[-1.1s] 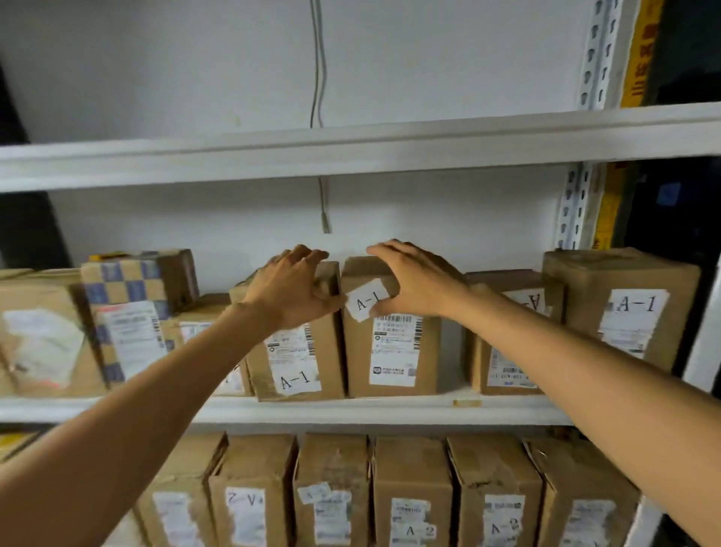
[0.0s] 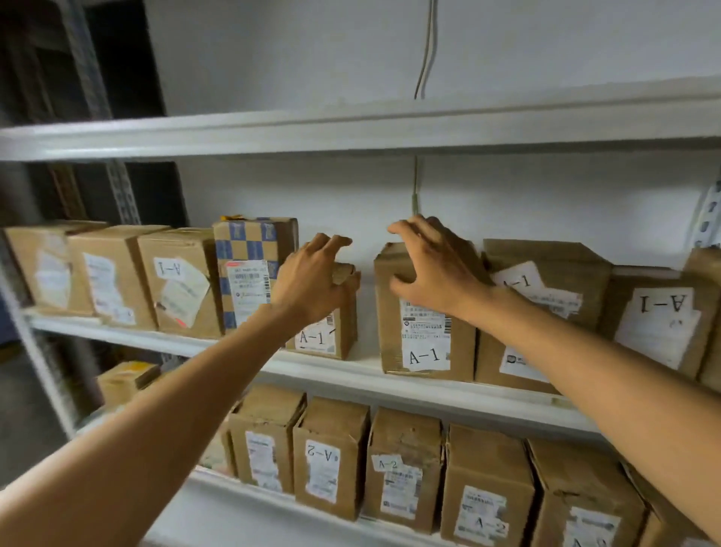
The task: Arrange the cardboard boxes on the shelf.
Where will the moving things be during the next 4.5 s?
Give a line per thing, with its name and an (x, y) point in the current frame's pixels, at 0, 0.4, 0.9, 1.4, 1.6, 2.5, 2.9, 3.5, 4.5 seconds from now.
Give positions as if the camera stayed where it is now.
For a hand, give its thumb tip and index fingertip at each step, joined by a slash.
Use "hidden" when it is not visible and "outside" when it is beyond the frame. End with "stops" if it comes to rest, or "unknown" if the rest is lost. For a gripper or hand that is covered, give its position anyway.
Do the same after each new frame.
small cardboard box with A-1 label: (324, 321) (301, 311) (338, 318) (351, 318) stops
blue checkered cardboard box: (255, 276) (251, 283) (269, 288) (275, 283) stops
cardboard box with upright shipping label: (116, 276) (116, 276) (116, 276) (116, 276) (116, 276) (142, 283) stops
left hand: (360, 275)/(352, 234) (261, 264)/(258, 204) (281, 254)/(282, 214) (252, 246)/(247, 205) (182, 243)/(182, 207) (130, 258)/(139, 229) (142, 257)/(151, 228) (129, 246)/(140, 218) (83, 250)/(77, 222)
right hand: (388, 275)/(389, 227) (286, 298)/(287, 257) (314, 320)/(321, 273) (273, 260)/(280, 241) (202, 248)/(207, 233) (165, 273)/(162, 229) (179, 275)/(174, 230) (169, 271)/(172, 224) (102, 262)/(93, 240)

